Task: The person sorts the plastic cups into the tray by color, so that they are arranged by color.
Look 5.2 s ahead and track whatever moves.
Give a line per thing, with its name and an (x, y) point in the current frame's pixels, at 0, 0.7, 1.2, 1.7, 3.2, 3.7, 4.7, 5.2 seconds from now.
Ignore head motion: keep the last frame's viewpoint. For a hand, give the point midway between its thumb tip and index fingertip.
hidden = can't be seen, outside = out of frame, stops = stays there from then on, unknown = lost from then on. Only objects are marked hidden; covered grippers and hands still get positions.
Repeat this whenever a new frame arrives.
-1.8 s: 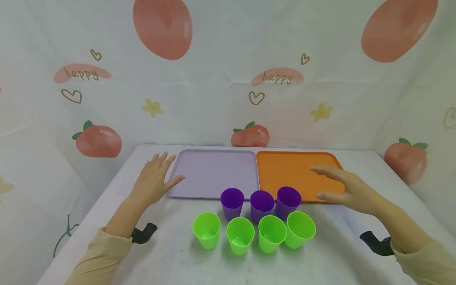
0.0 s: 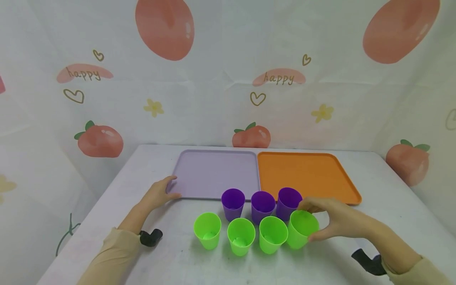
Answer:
green plastic cup: (302, 229) (311, 213) (305, 198) (284, 182) (210, 166) (197, 172) (188, 181) (188, 181)
right hand: (303, 228) (314, 212) (307, 196) (284, 179) (205, 164) (190, 169) (181, 175) (185, 165)

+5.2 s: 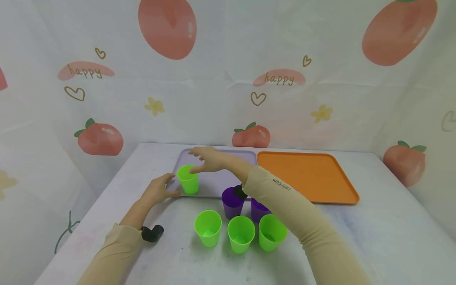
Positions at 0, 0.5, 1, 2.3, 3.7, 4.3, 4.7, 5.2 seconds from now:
green plastic cup: (271, 233) (271, 233) (271, 233) (273, 233) (280, 222) (286, 210) (285, 198) (275, 182)
right hand: (186, 163) (211, 148) (250, 165) (276, 226) (282, 220) (289, 207) (287, 195) (277, 179)

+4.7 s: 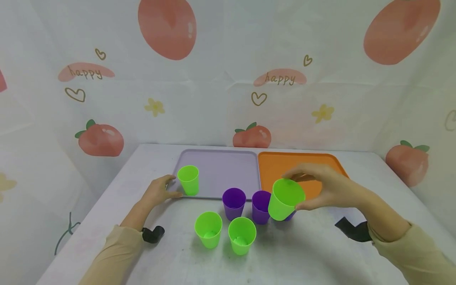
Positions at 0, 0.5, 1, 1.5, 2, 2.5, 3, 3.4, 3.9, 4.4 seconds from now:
green plastic cup: (286, 199) (275, 183) (267, 171) (257, 163) (246, 163) (237, 164) (231, 167) (225, 168) (219, 172) (214, 177)
right hand: (288, 196) (278, 179) (268, 165) (257, 157) (245, 156) (235, 157) (228, 160) (222, 161) (215, 165) (210, 171)

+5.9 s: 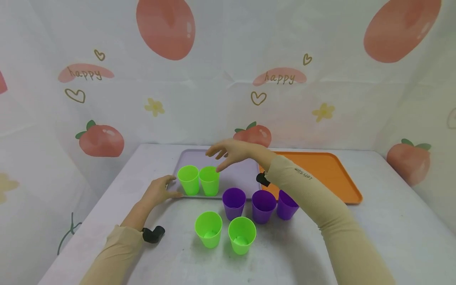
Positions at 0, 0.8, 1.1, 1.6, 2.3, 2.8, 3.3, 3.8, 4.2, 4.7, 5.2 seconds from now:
green plastic cup: (242, 235) (242, 235) (242, 235) (242, 235) (242, 235) (242, 235) (242, 235) (242, 236) (243, 235) (246, 232) (251, 222)
right hand: (208, 164) (241, 152) (261, 159) (274, 174) (266, 204) (253, 227) (244, 234) (239, 235) (239, 234) (243, 231) (249, 221)

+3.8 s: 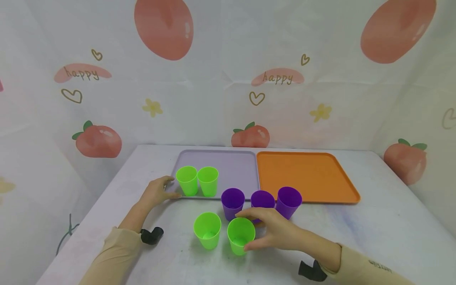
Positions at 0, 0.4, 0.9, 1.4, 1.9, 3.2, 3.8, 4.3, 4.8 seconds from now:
green plastic cup: (241, 236) (242, 236) (245, 232) (250, 223) (258, 205) (258, 168) (249, 166) (244, 166) (239, 167)
right hand: (238, 235) (238, 235) (242, 231) (248, 221) (258, 202) (257, 162) (247, 160) (241, 159) (236, 159)

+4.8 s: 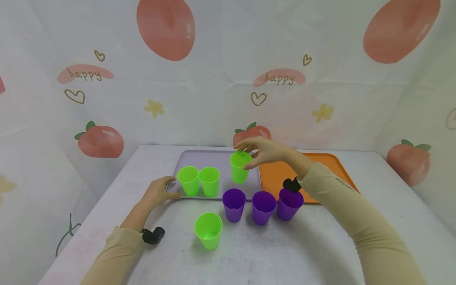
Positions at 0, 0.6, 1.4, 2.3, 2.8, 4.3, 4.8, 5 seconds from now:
green plastic cup: (241, 167) (234, 173) (230, 178) stops
right hand: (237, 159) (230, 165) (225, 173) (225, 163) (231, 157) (236, 213) (224, 225) (221, 227)

